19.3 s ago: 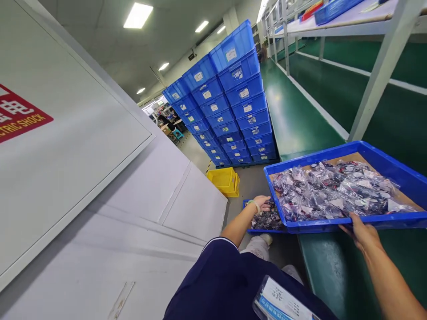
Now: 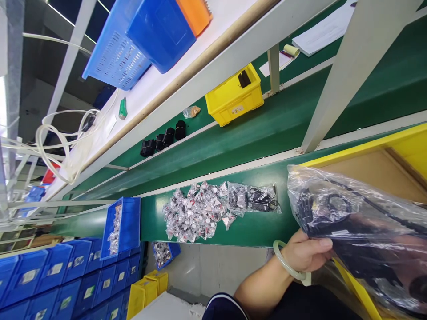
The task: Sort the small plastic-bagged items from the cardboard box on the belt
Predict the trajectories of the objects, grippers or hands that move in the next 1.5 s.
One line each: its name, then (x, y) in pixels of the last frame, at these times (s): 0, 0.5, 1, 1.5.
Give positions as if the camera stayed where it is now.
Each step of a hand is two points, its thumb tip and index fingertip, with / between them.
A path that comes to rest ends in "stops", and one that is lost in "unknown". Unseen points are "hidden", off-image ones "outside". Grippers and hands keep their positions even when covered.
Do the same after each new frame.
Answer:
black cable in clear bag: (360, 227) (255, 202) (249, 202) (255, 202)
coiled black cable in clear bag: hidden (380, 229) (374, 212) (317, 195)
left hand: (334, 245)/(349, 235) (260, 208)/(259, 206) (257, 208)/(240, 202) (265, 201)/(243, 190)

